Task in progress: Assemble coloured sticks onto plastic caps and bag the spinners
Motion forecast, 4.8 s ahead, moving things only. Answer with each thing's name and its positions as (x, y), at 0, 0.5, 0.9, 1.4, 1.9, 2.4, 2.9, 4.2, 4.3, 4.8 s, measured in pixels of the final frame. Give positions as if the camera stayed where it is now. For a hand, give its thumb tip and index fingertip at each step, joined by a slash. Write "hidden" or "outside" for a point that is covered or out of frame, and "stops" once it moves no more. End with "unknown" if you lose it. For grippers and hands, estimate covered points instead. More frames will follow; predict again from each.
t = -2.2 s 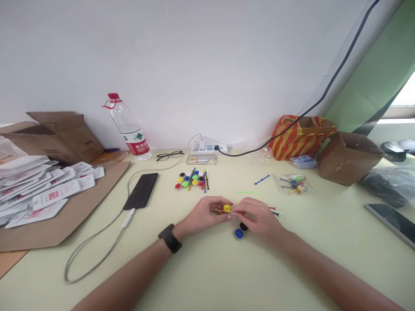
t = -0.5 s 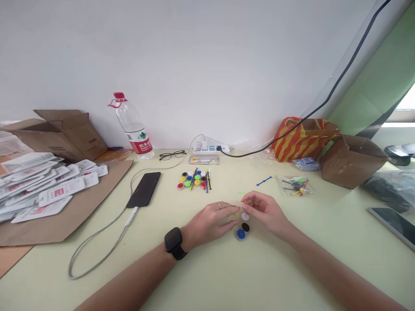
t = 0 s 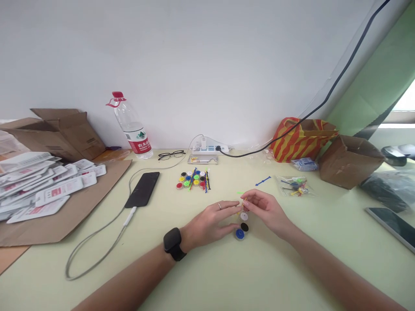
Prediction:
yellow plastic cap: (233, 208) (235, 205) (234, 205) (234, 204) (231, 201) (231, 199) (228, 201) (221, 191) stops
yellow stick: (235, 215) (235, 215) (234, 214) (234, 207) (232, 203) (233, 204) (231, 209) (221, 195) (218, 191) (218, 190)
left hand: (239, 228)/(249, 211) (234, 212)/(238, 201) (235, 209)/(235, 205) (233, 207)/(233, 203) (231, 203)/(230, 199) (231, 203)/(231, 196) (229, 200)/(230, 201) (219, 191)/(223, 187) stops
right hand: (245, 202)/(243, 202) (249, 200)/(244, 189) (252, 209)/(252, 183) (252, 198)/(262, 219) (245, 205)/(238, 201) (241, 216)/(231, 199) (248, 203)/(240, 190) (259, 190)/(256, 190) (257, 194)/(252, 192) (255, 198)/(250, 198)

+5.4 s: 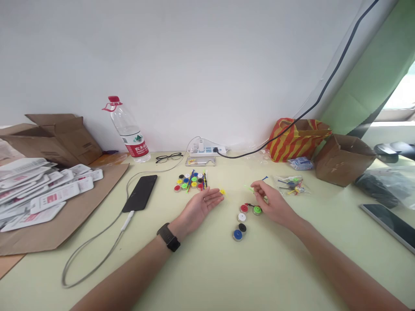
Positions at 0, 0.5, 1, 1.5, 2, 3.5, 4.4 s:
green plastic cap: (257, 209) (257, 209) (250, 212) (242, 216) (234, 219) (224, 205) (227, 221)
green stick: (253, 194) (258, 202) (257, 203) (250, 206) (239, 210) (234, 203) (224, 228)
blue plastic cap: (237, 234) (237, 234) (240, 233) (242, 218) hidden hidden hidden
black plastic cap: (242, 227) (242, 227) (242, 227) (249, 222) hidden hidden hidden
left hand: (212, 187)/(219, 191) (224, 204)/(222, 193) (241, 238)/(241, 218) (236, 231)/(241, 219) (240, 233)/(242, 215) (223, 197)/(221, 218) (231, 211)/(223, 234)
right hand: (256, 194)/(252, 192) (261, 208)/(261, 208) (255, 207)/(267, 210) (256, 200)/(267, 206) (237, 213)/(243, 222) (242, 207)/(230, 205) (234, 222)/(234, 221)

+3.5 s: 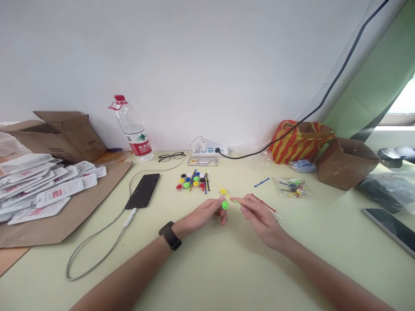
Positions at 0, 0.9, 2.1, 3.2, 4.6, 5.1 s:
green plastic cap: (225, 205) (229, 221) (230, 210) (222, 196) (222, 198) (226, 194)
green stick: (237, 202) (227, 226) (229, 219) (222, 201) (223, 200) (226, 196)
left hand: (225, 197)/(222, 217) (233, 211)/(224, 233) (230, 203)/(228, 223) (220, 191)/(216, 206) (225, 204)/(222, 200) (224, 211)/(230, 199)
right hand: (243, 207)/(232, 205) (235, 222)/(235, 221) (245, 212)/(240, 200) (242, 212)/(250, 233) (240, 213)/(249, 233) (238, 220)/(253, 232)

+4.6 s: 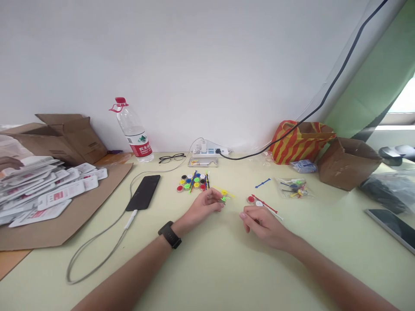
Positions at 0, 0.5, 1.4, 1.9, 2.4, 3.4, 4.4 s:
green plastic cap: (223, 200) (227, 195) (230, 189) stops
green stick: (224, 201) (228, 197) (230, 189) stops
red plastic cap: (251, 199) (251, 199) (251, 199) (251, 199) (251, 199) (251, 199) (232, 218)
red stick: (265, 204) (265, 204) (263, 203) (262, 202) (261, 196) (265, 200) (240, 211)
left hand: (226, 205)/(223, 201) (226, 212)/(232, 200) (228, 218)/(233, 206) (229, 219)/(233, 219) (232, 225)/(238, 215) (231, 222)/(235, 221) (233, 225)/(235, 219)
right hand: (242, 214)/(251, 234) (240, 221)/(255, 233) (266, 201)/(269, 205) (265, 200)/(267, 205) (266, 199)/(269, 204) (262, 201)/(259, 204) (249, 210)/(244, 214)

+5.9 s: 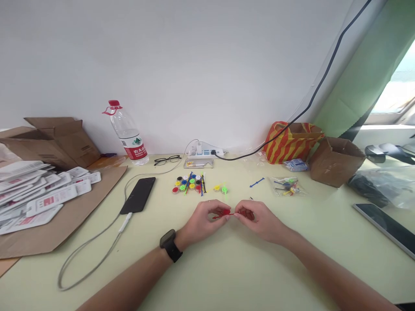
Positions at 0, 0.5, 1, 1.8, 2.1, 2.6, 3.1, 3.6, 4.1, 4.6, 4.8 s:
red plastic cap: (226, 212) (226, 212) (227, 216) (228, 208) (228, 207) (219, 196) (218, 198) (219, 201) (220, 201) (222, 195) (224, 194)
red stick: (233, 213) (232, 214) (232, 215) (230, 210) (230, 210) (222, 198) (219, 199) (221, 201) (221, 203) (224, 194) (225, 193)
left hand: (231, 218)/(233, 213) (230, 219)/(234, 215) (229, 221)/(234, 218) (228, 212)/(227, 207) (228, 211)/(227, 206) (220, 199)/(217, 195) (221, 201)/(215, 199) (222, 204)/(218, 199) (218, 209)/(222, 209) (215, 206)/(219, 196) (217, 208)/(220, 196)
right hand: (239, 216)/(238, 220) (239, 215)/(237, 219) (238, 214)/(237, 218) (244, 207)/(238, 200) (247, 202)/(254, 224) (240, 207)/(245, 221) (239, 209)/(245, 223) (257, 186)/(259, 198) (262, 205)/(264, 210) stops

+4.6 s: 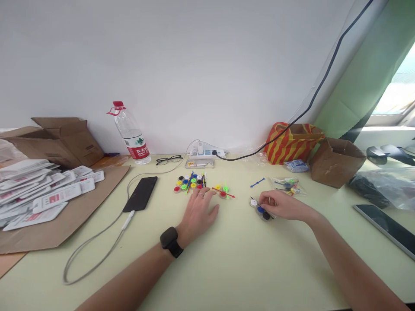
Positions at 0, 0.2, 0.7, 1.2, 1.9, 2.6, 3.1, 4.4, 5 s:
white plastic cap: (254, 203) (254, 203) (254, 203) (254, 203) (254, 203) (234, 210) (225, 205) (230, 210) (225, 210)
white stick: hidden hidden hidden (256, 196) (243, 202) (227, 209) (235, 204) (233, 213) (230, 211)
black stick: (262, 208) (262, 208) (258, 203) (256, 198) stops
left hand: (216, 206)/(219, 196) (217, 208)/(220, 196) (222, 212)/(227, 195) (220, 210)/(225, 195) (220, 208)/(228, 198) (236, 216)/(237, 209) (224, 197)/(230, 202) (238, 218)/(239, 210) (230, 215)/(230, 211)
right hand: (264, 208)/(263, 210) (264, 207)/(262, 210) (263, 207)/(265, 209) (266, 202)/(268, 204) (261, 196)/(261, 198) (238, 217)/(235, 216) (243, 208)/(229, 204) (238, 214)/(230, 213) (241, 212)/(233, 215)

